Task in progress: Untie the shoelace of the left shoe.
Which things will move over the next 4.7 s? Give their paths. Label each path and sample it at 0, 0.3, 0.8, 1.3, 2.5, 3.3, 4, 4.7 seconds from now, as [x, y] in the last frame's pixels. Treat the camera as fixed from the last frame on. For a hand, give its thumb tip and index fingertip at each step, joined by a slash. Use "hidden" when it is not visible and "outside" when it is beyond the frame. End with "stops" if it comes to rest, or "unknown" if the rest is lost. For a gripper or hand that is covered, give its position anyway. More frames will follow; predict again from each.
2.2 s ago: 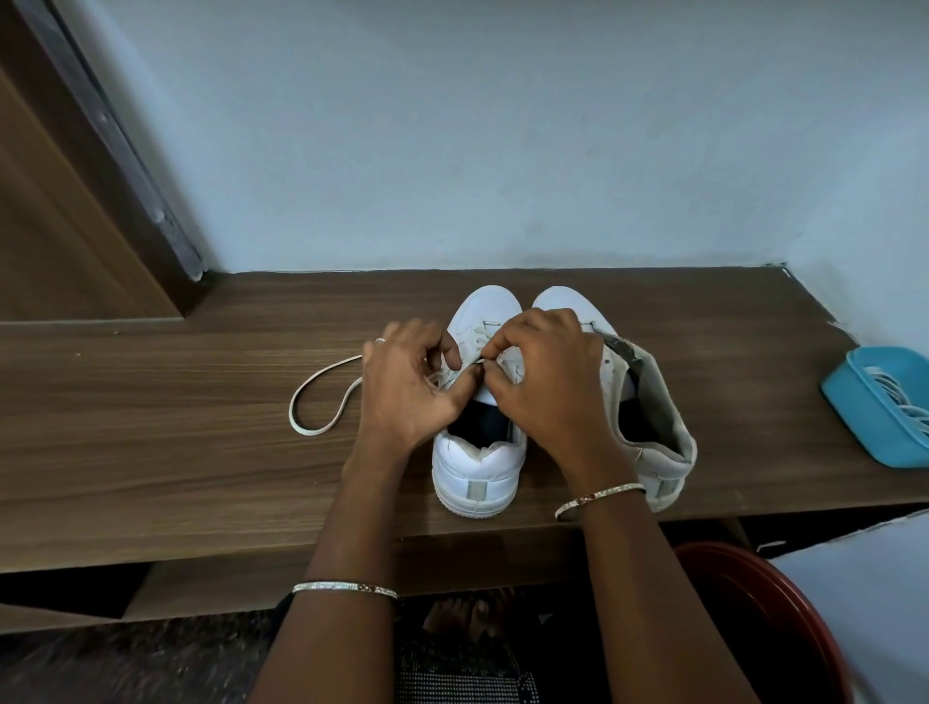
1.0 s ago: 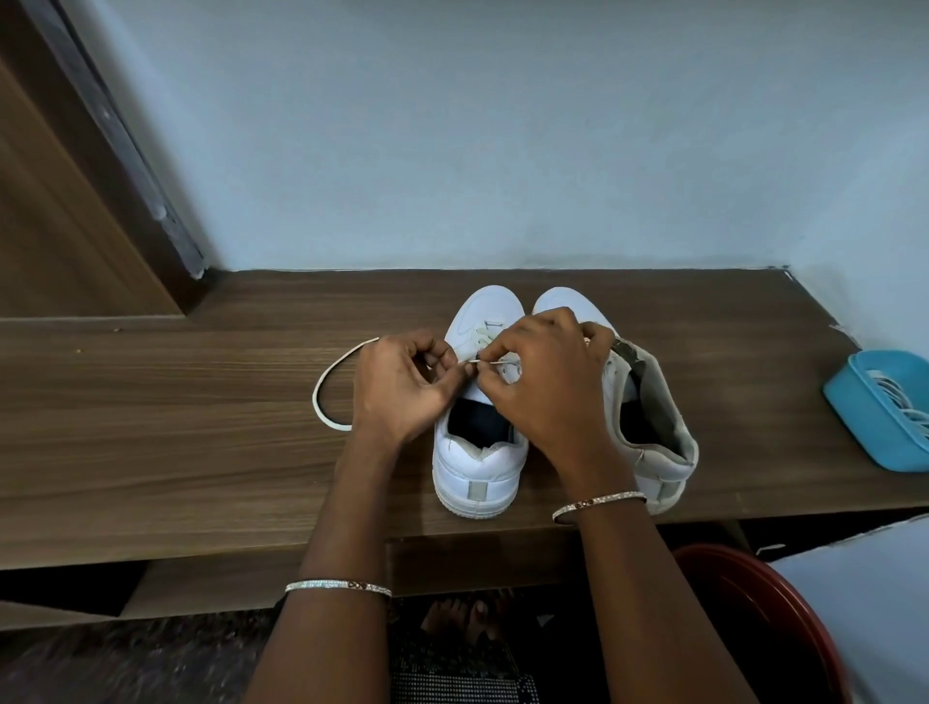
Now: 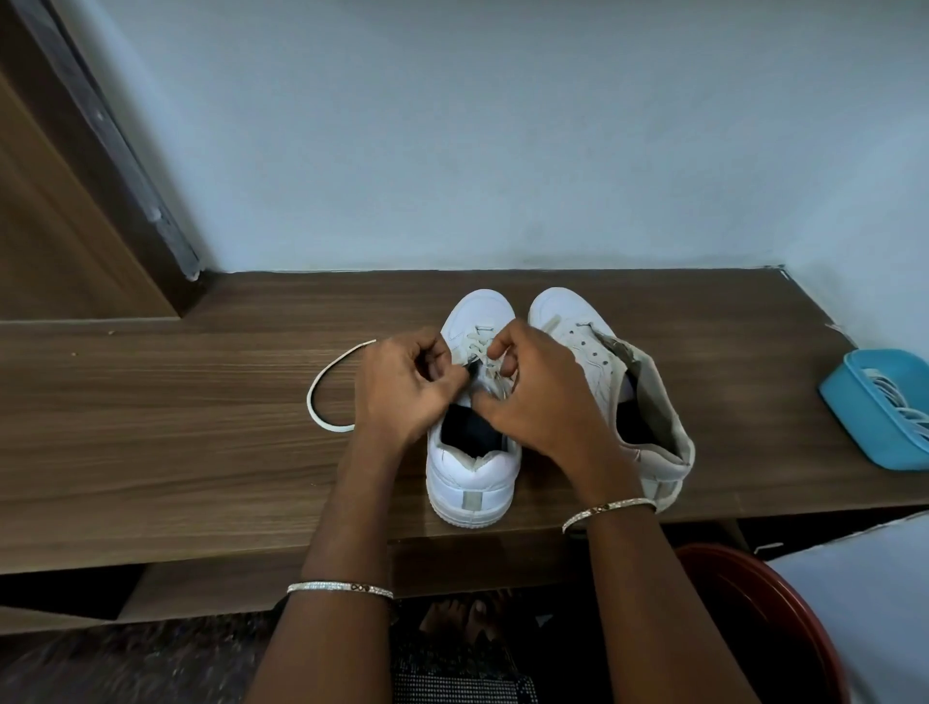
white shoelace: [483, 357] [487, 357] [471, 345] [408, 360] [371, 389] [320, 427] [483, 352] [485, 353]
left hand: [459, 370]/[446, 373] [484, 364]/[493, 346] [448, 319]/[442, 345] [328, 360]/[331, 340] [293, 334]/[301, 325] [470, 373]/[443, 334] [459, 372]/[441, 384] [457, 369]/[441, 384]
right hand: [471, 385]/[492, 354] [500, 374]/[514, 376] [500, 374]/[520, 379] [510, 370]/[523, 380] [509, 370]/[524, 380] [479, 369]/[481, 354] [508, 349]/[507, 324] [611, 321]/[615, 306]

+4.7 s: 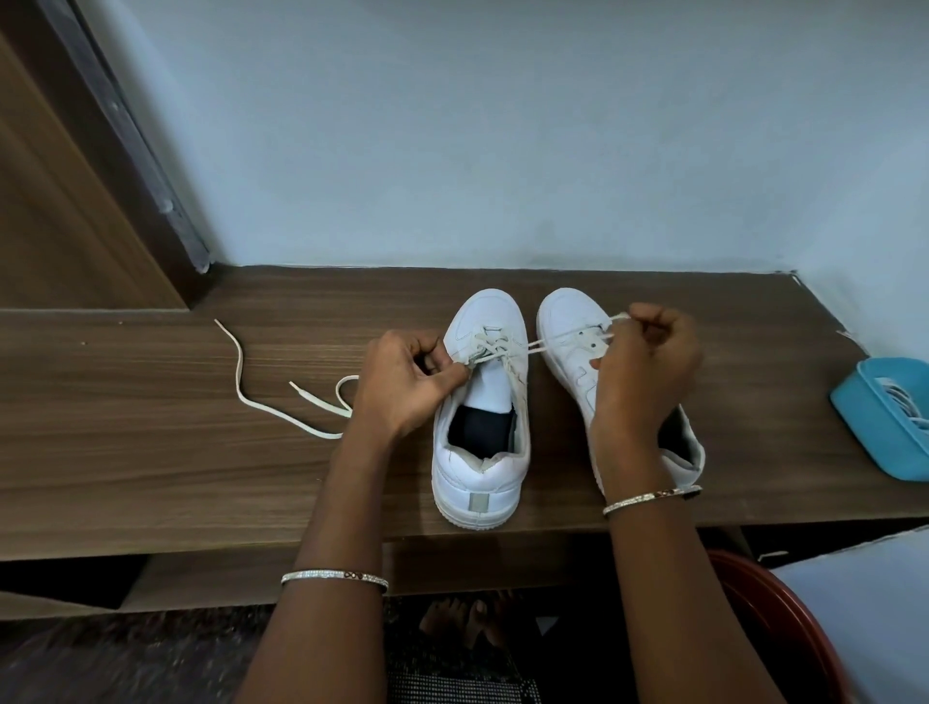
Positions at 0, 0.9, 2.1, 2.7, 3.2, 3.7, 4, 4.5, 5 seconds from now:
white shoelace: [493, 353] [505, 352] [500, 354] [494, 354] [483, 341] [469, 346] [481, 353] [476, 349] [403, 349]
left hand: [465, 367]/[449, 382] [462, 367]/[444, 385] [483, 364]/[500, 333] [482, 345]/[487, 331] [465, 326]/[460, 332] [421, 334]/[436, 324] [483, 355]/[478, 350] [480, 353]/[476, 352] [324, 343]/[329, 330]
right hand: [622, 323]/[626, 308] [682, 311]/[686, 308] [670, 328]/[718, 296] [496, 398]/[522, 397] [516, 384]/[535, 403] [514, 380]/[529, 402] [502, 371]/[538, 397] [501, 381]/[536, 397] [504, 379]/[539, 397]

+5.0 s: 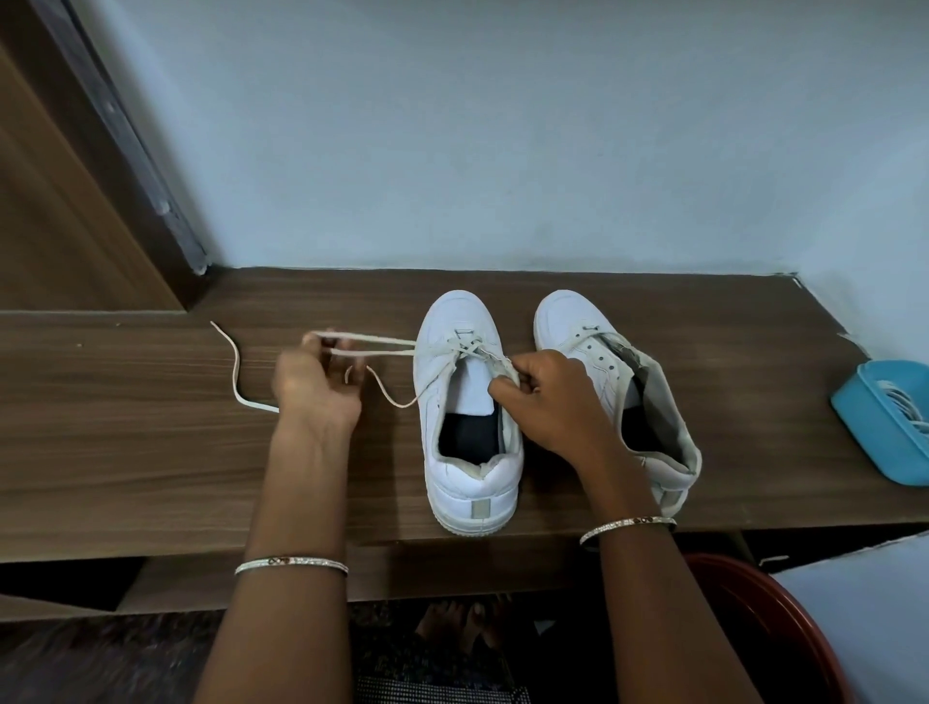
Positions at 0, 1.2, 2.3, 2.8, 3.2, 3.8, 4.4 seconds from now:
white shoelace: [399, 351] [377, 377] [296, 377] [454, 349] [453, 349] [472, 350] [461, 349]
left hand: [319, 345]/[325, 332] [326, 312]/[327, 309] [461, 377]/[437, 380] [434, 376]/[422, 384] [439, 377]/[426, 383] [434, 376]/[421, 383] [432, 373]/[421, 383]
right hand: [500, 382]/[534, 399] [497, 378]/[532, 399] [470, 368]/[466, 347] [493, 333]/[498, 342] [473, 337]/[478, 325] [600, 308]/[600, 300] [463, 349]/[467, 349]

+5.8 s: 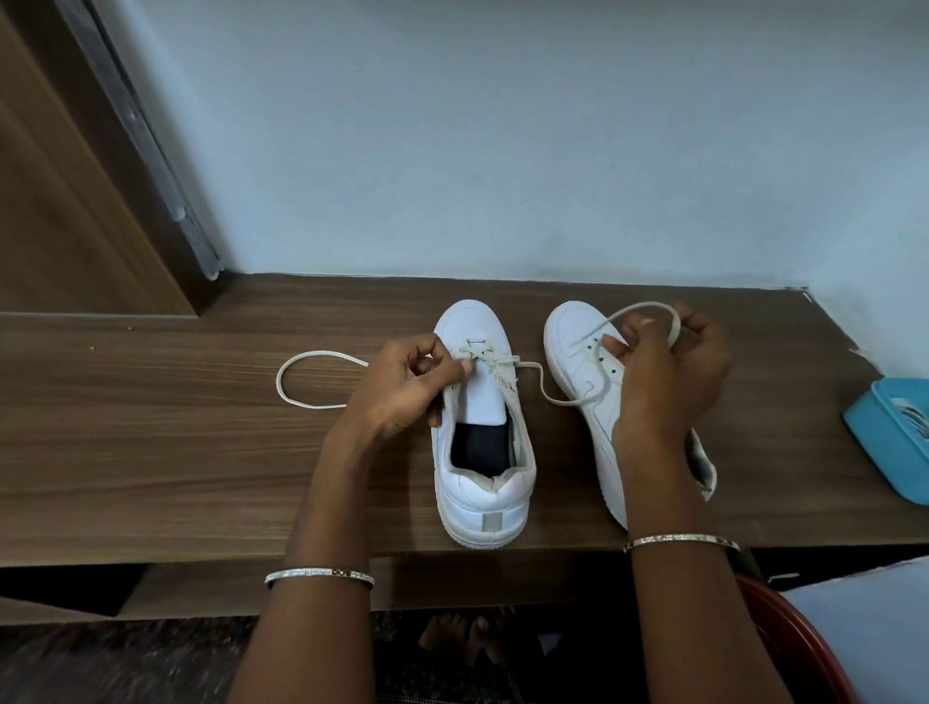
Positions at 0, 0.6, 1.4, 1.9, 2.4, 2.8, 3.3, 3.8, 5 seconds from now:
white shoelace: [523, 364] [488, 358] [491, 354] [482, 350] [456, 350] [457, 346] [441, 356] [461, 347] [402, 362]
left hand: [464, 363]/[446, 382] [461, 354]/[479, 345] [469, 344]/[469, 345] [458, 342]/[463, 347] [466, 338]/[462, 339] [446, 336]/[454, 337] [420, 328]/[422, 309] [444, 333]/[451, 340] [433, 318]/[441, 328]
right hand: [651, 327]/[666, 314] [478, 365]/[509, 380] [499, 369]/[518, 381] [510, 365]/[530, 396] stops

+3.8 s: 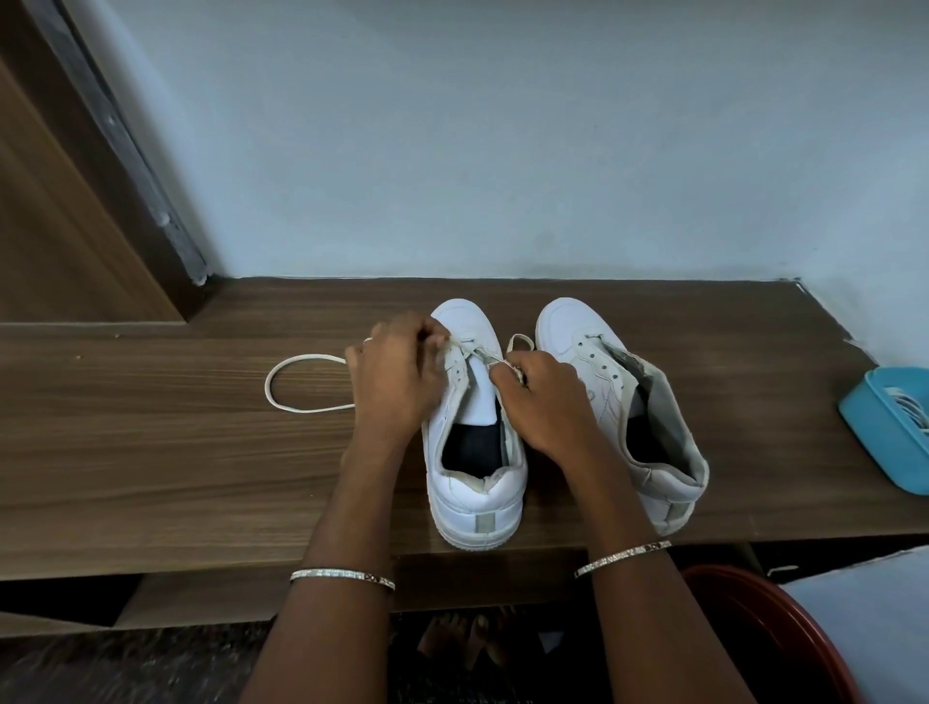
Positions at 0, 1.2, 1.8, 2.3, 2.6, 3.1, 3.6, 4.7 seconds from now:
white shoelace: [450, 347] [390, 364] [365, 372] [337, 371] [340, 368] [337, 367] [343, 364] [355, 362]
left hand: [433, 333]/[440, 341] [420, 319]/[429, 328] [275, 350]/[271, 332] [477, 379]/[439, 381] [470, 395]/[441, 401] [438, 393]/[428, 402] [435, 380]/[432, 407] [433, 381]/[431, 408]
right hand: [498, 362]/[521, 394] [498, 364]/[523, 394] [496, 365]/[523, 395] [486, 366]/[482, 333] [470, 381]/[463, 350] [454, 377]/[459, 349] [469, 366]/[480, 360] [459, 364]/[464, 349]

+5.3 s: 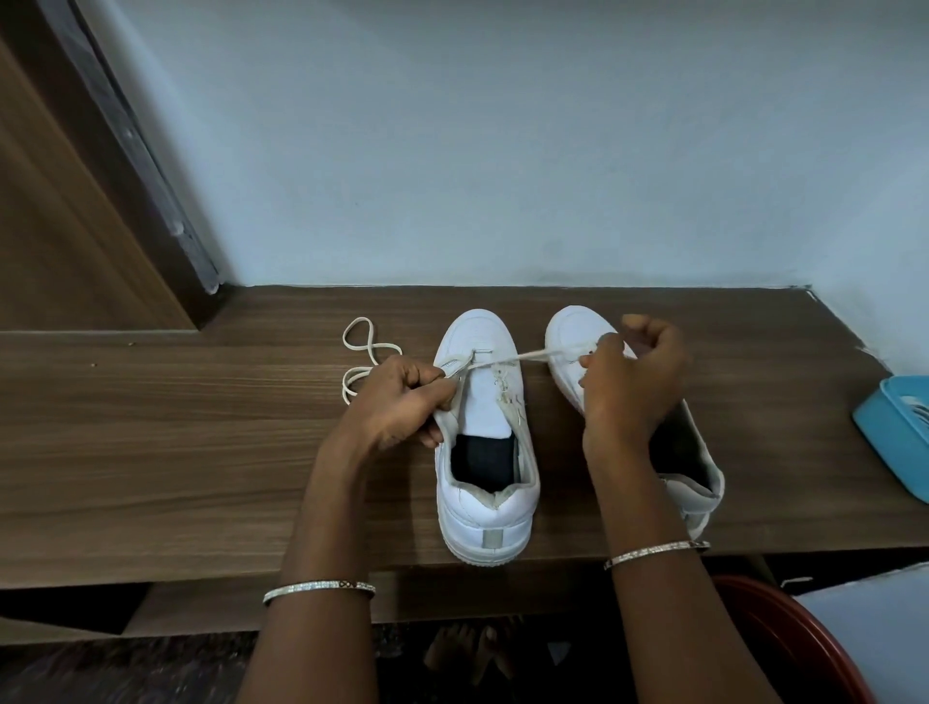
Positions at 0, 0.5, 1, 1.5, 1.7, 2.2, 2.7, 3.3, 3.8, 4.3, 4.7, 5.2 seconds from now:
white shoelace: [479, 364] [470, 368] [507, 359] [476, 364] [472, 365] [525, 358] [494, 359] [479, 356] [442, 344] [440, 363] [423, 351] [414, 378]
left hand: [447, 388]/[442, 417] [448, 392]/[446, 417] [446, 392]/[441, 414] [449, 391]/[447, 416] [447, 388]/[443, 415] [443, 393]/[442, 417] [449, 360]/[451, 352] [448, 355]/[447, 354] [415, 333]/[420, 350] [436, 332]/[435, 328] [403, 335]/[409, 363] [401, 308]/[392, 332]
right hand: [609, 331]/[617, 307] [473, 376]/[472, 368] [653, 324]/[648, 318] [469, 378]/[470, 364] [475, 372]/[475, 375] [639, 328]/[643, 322] [537, 331]/[556, 319] [484, 375]/[497, 363] [499, 374]/[483, 373] [509, 369]/[503, 367] [513, 366]/[513, 362] [513, 365]/[517, 360]

